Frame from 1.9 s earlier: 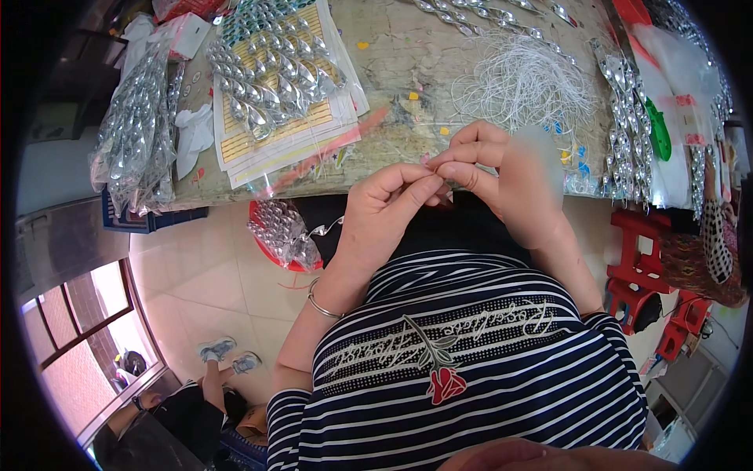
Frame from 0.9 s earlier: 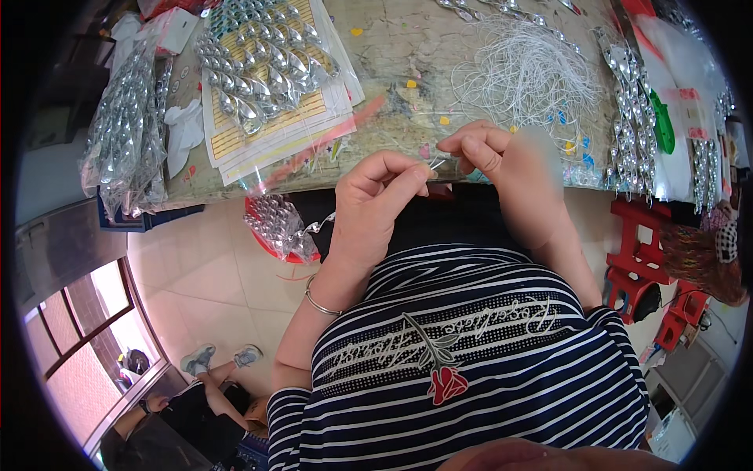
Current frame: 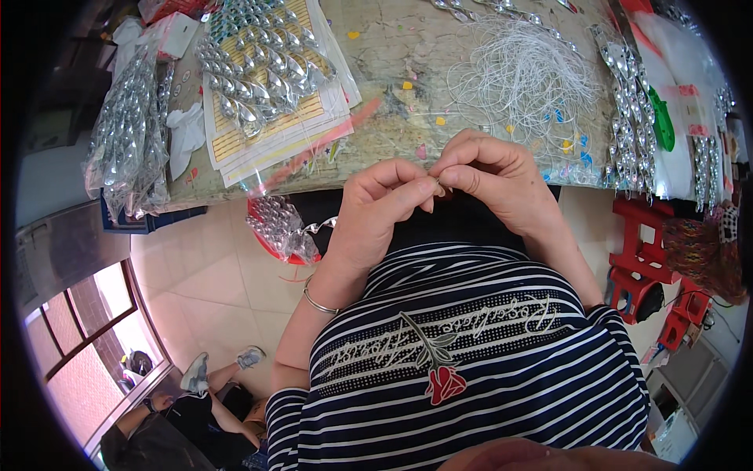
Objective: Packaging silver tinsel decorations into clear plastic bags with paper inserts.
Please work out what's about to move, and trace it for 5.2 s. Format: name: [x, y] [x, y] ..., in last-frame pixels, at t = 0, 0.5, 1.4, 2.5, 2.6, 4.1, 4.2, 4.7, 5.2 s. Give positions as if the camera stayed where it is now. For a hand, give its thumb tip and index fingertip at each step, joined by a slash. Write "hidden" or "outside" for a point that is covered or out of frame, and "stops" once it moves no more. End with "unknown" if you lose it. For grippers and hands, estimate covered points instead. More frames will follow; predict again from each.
thin white string: [437, 179] [443, 163] [421, 156] [424, 155] [424, 154] [426, 162] [429, 161] [423, 166] [423, 166]
left hand: [423, 181]/[431, 187] [417, 178]/[422, 169] [414, 171]/[421, 165] [415, 164]/[418, 163] [415, 164]/[417, 163] [416, 169]/[418, 162] [417, 169]/[419, 167] [419, 175]/[420, 177] [417, 175]/[417, 173]
right hand: [445, 178]/[435, 172] [464, 154]/[470, 150] [438, 181]/[431, 168] [443, 154]/[443, 147] [442, 155]/[441, 148] [444, 173]/[439, 163] [445, 164]/[444, 156] [430, 159]/[424, 156] [444, 166]/[434, 158]

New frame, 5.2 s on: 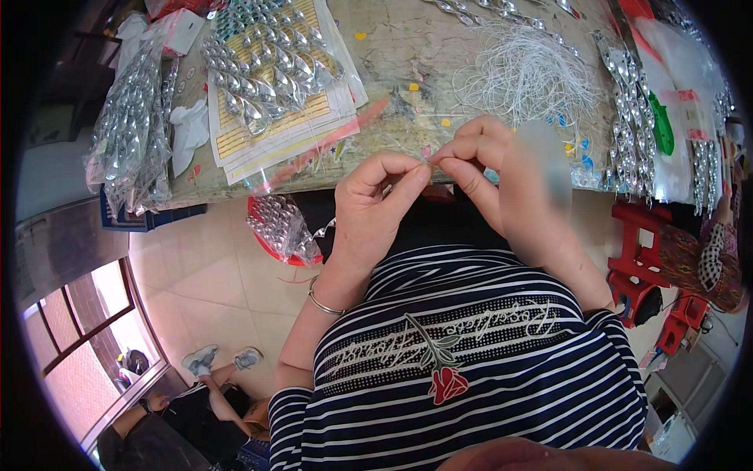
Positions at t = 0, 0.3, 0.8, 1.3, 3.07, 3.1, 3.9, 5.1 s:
twisted silver tinsel rod: [328, 225] [331, 223] [334, 223] [332, 224] hidden hidden [441, 174] [588, 107]
thin white string: [431, 165] [432, 165] [435, 163] [436, 163] [471, 193] [476, 190] hidden hidden
left hand: [424, 174]/[425, 172] [427, 177]/[426, 173] [430, 176]/[429, 169] [425, 172]/[430, 170] [424, 223]/[431, 218] [427, 223]/[434, 216] [417, 197]/[418, 189] [602, 116]/[598, 112]
right hand: [452, 165]/[442, 158] [448, 170]/[444, 158] [447, 167]/[452, 160] [448, 167]/[440, 164] [553, 121]/[540, 133] [551, 124]/[537, 137] [607, 157]/[589, 148] [627, 185]/[633, 173]

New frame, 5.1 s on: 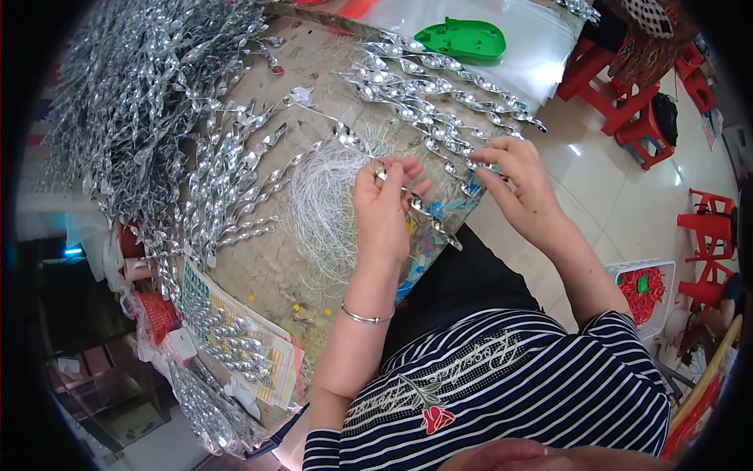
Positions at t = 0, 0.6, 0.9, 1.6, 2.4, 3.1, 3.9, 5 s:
twisted silver tinsel rod: [381, 174] [397, 152] [393, 149] hidden hidden hidden hidden hidden
bunch of twisted silver rods: [438, 104] [439, 99] [434, 99] [428, 107] [427, 117] [409, 120] [401, 130] [428, 341]
left hand: [396, 163]/[395, 157] [407, 138]/[405, 139] [399, 140]/[401, 140] [413, 147]/[407, 146] [416, 145]/[410, 142] [430, 151]/[412, 140] [437, 151]/[418, 141] [457, 360]/[458, 320]
right hand: [485, 176]/[478, 155] [466, 159]/[462, 137] [457, 170]/[453, 150] [466, 165]/[476, 122] [459, 167]/[468, 135] [477, 122]/[488, 84] [437, 208]/[441, 158] [463, 326]/[394, 312]

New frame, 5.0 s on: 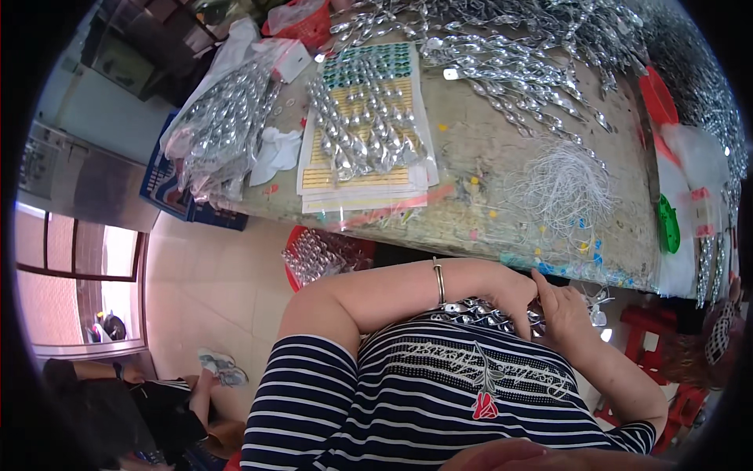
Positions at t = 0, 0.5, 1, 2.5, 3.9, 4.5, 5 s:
bunch of twisted silver rods: [512, 314] [506, 315] [509, 304] [487, 268] [461, 221] [449, 188] [421, 136]
clear plastic bag of tinsel: [368, 132] [368, 132] [368, 132] [369, 137] [392, 132] [387, 129] [376, 111]
left hand: [524, 346]/[532, 326] [531, 351]/[532, 325] [521, 316]/[511, 302] [351, 150]/[346, 142] [423, 159]/[421, 146] [446, 163]/[445, 155] [430, 164]/[429, 155]
right hand: [531, 332]/[536, 273] [533, 330]/[536, 273] [532, 331]/[532, 297] [489, 302]/[494, 273] [423, 213]/[434, 160] [408, 156]/[404, 120] [399, 114]/[401, 89]

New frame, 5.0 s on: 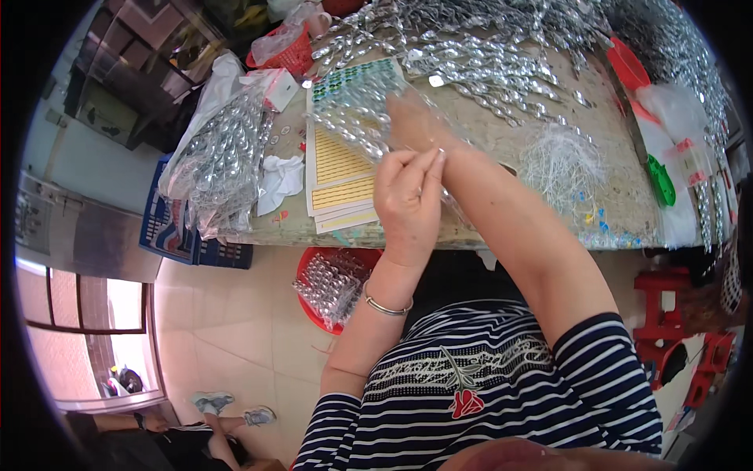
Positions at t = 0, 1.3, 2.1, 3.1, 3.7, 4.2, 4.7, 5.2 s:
bunch of twisted silver rods: [418, 144] [420, 172] [417, 175] [335, 38] [396, 159] [396, 155] [384, 145] [391, 147]
clear plastic bag of tinsel: [376, 124] [399, 155] [399, 157] [334, 40] [388, 152] [385, 144] stops
left hand: [438, 163]/[435, 154] [410, 217]/[400, 212] [399, 229]/[389, 227] [261, 54]/[257, 64] [399, 221]/[391, 222] [407, 211]/[402, 192] [405, 206]/[400, 187] [405, 215]/[401, 195]
right hand: [394, 126]/[392, 103] [454, 243]/[459, 233] [476, 186]/[478, 159] outside [490, 169]/[487, 163] [444, 196]/[438, 159] [412, 182]/[395, 160] [393, 223]/[375, 188]

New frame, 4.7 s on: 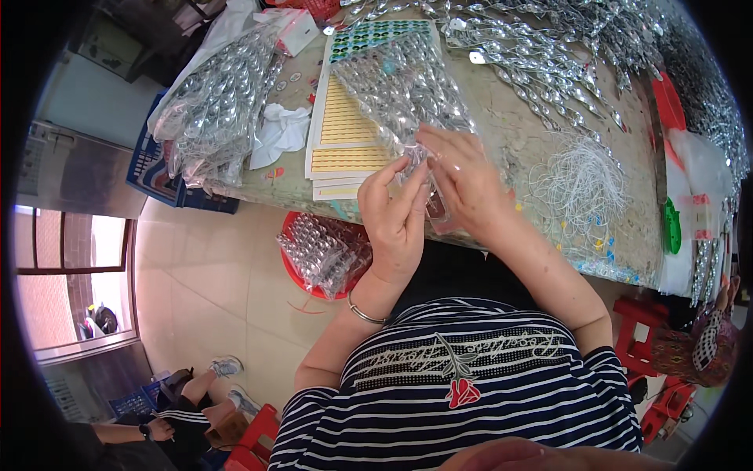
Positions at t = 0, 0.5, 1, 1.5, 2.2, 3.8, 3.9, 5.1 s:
left hand: [423, 190]/[423, 168] [421, 200]/[421, 177] [428, 201]/[433, 179] [435, 202]/[439, 180] [429, 199]/[431, 177] [435, 198]/[440, 178] [435, 197]/[441, 178] [440, 193]/[444, 174]
right hand: [437, 165]/[423, 136] [403, 203]/[392, 160] [474, 166]/[473, 127] [464, 172]/[465, 137] [446, 157]/[446, 153] [506, 186]/[502, 156] [504, 188]/[501, 157] [506, 209]/[512, 200]

